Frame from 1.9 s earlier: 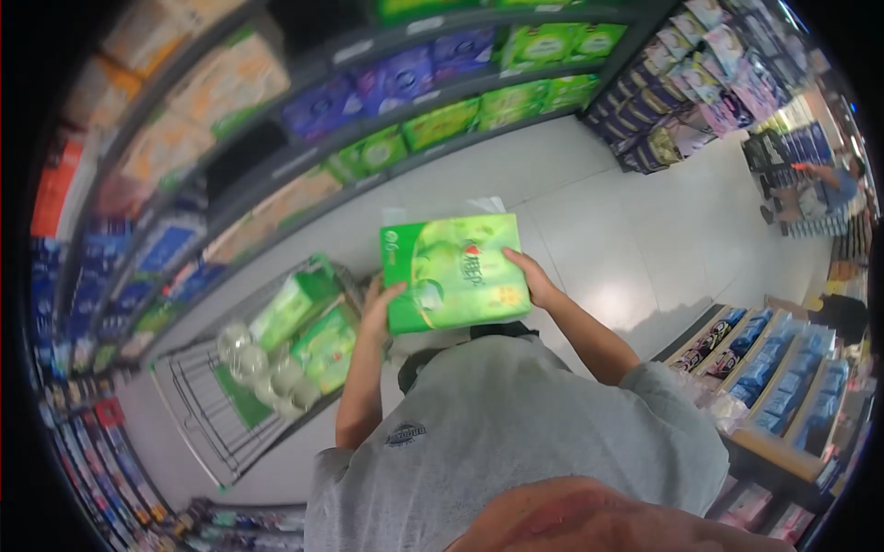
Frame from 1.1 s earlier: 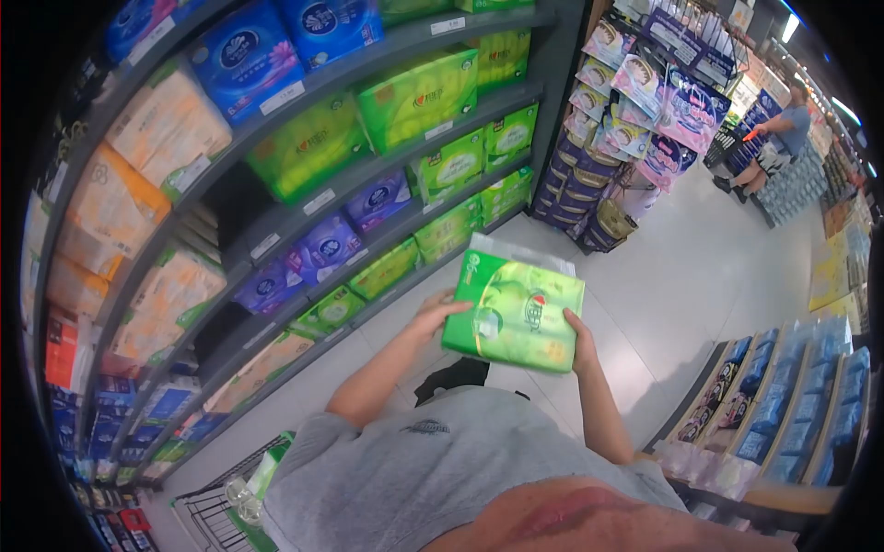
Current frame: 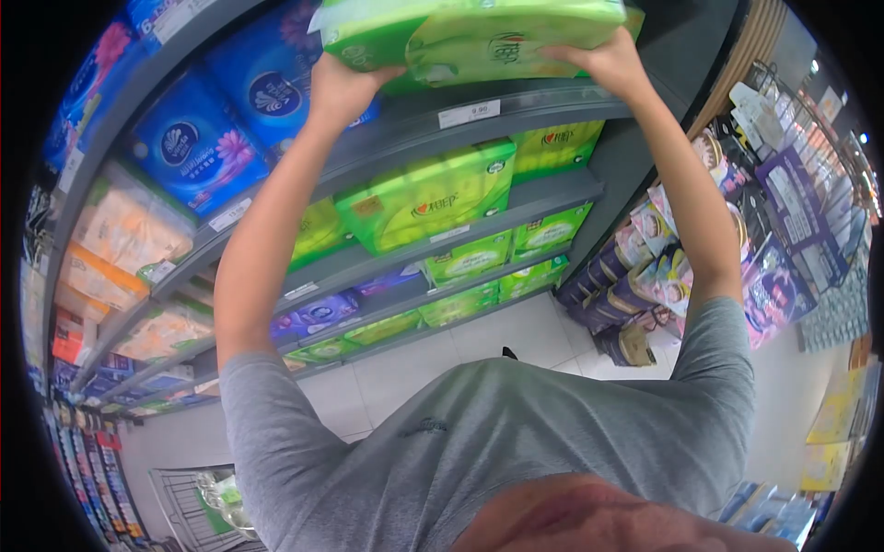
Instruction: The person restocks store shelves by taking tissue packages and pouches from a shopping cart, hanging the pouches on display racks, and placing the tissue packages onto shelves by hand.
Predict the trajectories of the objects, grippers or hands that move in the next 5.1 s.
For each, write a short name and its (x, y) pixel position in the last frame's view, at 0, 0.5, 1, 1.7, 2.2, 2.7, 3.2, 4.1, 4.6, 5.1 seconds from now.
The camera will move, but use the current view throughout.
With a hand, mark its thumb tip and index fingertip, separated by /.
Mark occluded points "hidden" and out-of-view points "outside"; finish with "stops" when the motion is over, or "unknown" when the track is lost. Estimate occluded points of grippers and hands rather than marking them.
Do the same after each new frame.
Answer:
green tissue package: (472, 39) (454, 51) (455, 46) (457, 49) (441, 62) stops
left hand: (399, 70)/(383, 44) (395, 77)/(368, 56) (413, 75)/(375, 55) (436, 84)/(424, 63) (468, 135)/(456, 115) (463, 506)/(464, 509) outside outside outside (228, 504)/(228, 499)
right hand: (550, 50)/(552, 23) (511, 59)/(526, 27) (511, 65)/(536, 58) (518, 71)/(525, 59) (495, 119)/(496, 113) (551, 359)/(556, 358) (439, 436)/(442, 433) (342, 479)/(347, 474) (249, 503)/(234, 483) (247, 495)/(229, 472)

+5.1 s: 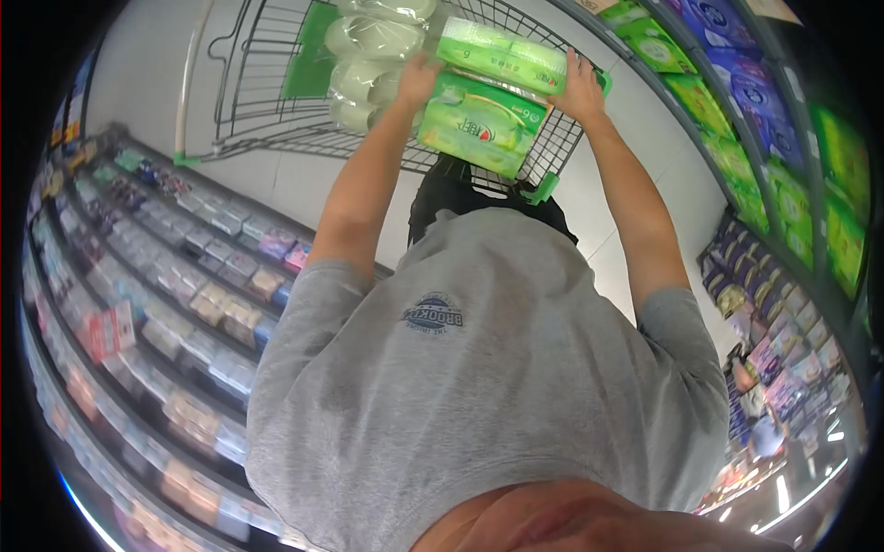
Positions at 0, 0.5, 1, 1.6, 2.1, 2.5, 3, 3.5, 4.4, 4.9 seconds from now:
green tissue package: (501, 58) (499, 63) (609, 103) (703, 295) (738, 310) (810, 328) (859, 346) (869, 314) (870, 298) (867, 299)
left hand: (437, 62)/(425, 52) (446, 45)/(446, 43) (596, 38)/outside (733, 286)/(730, 274) (762, 303)/(751, 304) (823, 327)/(823, 312) unknown
right hand: (550, 94)/(572, 49) (555, 98)/(570, 66) (723, 194)/(732, 161) (709, 369)/(708, 346) (742, 364)/(738, 349) (805, 383)/(807, 372) (848, 386)/(853, 386) (860, 362)/(866, 363) (864, 348)/(866, 341) (863, 348)/(864, 347)

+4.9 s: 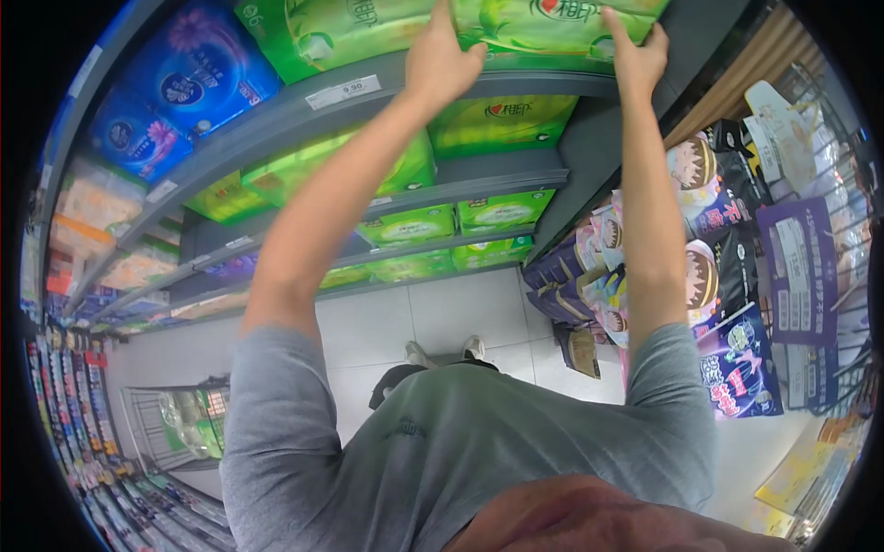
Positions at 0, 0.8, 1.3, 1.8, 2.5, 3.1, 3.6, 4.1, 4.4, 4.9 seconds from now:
green tissue package: (211, 439) (211, 439) (211, 439) (211, 439) (211, 439) (214, 440) (214, 438) (173, 429) (147, 421) (163, 440)
left hand: (491, 52)/(457, 9) (348, 524)/(353, 526) (296, 494)/(297, 492) (338, 526)/(342, 527) (202, 471)/(203, 470) (207, 445)/(209, 444) (204, 438)/(212, 441) (162, 435)/(168, 429) (138, 430)/(138, 419) (166, 469)/(157, 447)
right hand: (604, 18)/(623, 16) (508, 393)/(509, 390) (278, 397)/(280, 394) (341, 402)/(344, 397) (191, 431)/(196, 428) (212, 440)/(224, 437) (213, 441)/(224, 435) (176, 439)/(190, 434) (157, 441)/(170, 433) (199, 478)/(215, 469)

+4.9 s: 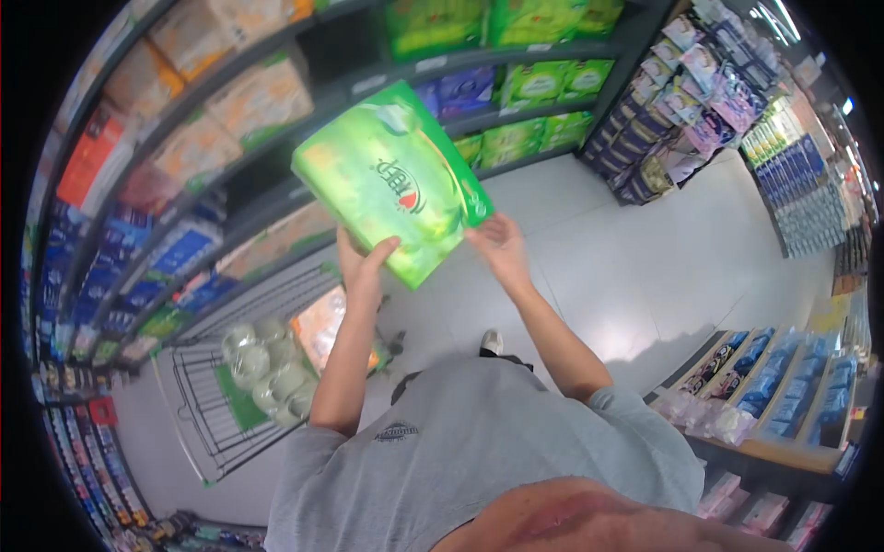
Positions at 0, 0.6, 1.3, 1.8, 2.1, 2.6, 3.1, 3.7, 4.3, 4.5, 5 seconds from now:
green tissue package: (392, 182) (570, 194) (610, 8) outside outside outside outside outside outside stops
left hand: (391, 239)/(361, 210) (540, 195)/(538, 151) (585, 40)/(570, 24) outside outside outside outside outside (555, 132)/(542, 127) (566, 311)/(559, 319) (524, 331)/(512, 339)
right hand: (466, 239)/(494, 212) (609, 187)/(607, 145) (643, 3)/outside outside outside outside outside outside (592, 147)/(589, 146) (625, 187)/(627, 188) (487, 195)/(488, 196)

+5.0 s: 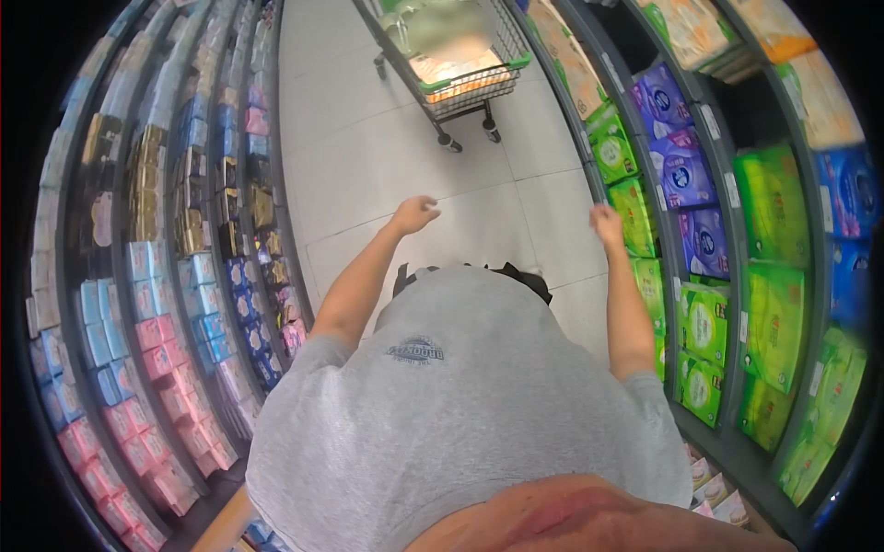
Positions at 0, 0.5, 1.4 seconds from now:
left hand: (435, 216)/(430, 207) (352, 288)/(354, 295) (399, 34)/(402, 35)
right hand: (592, 213)/(590, 216) (528, 229)/(529, 234) (437, 43)/(438, 49)

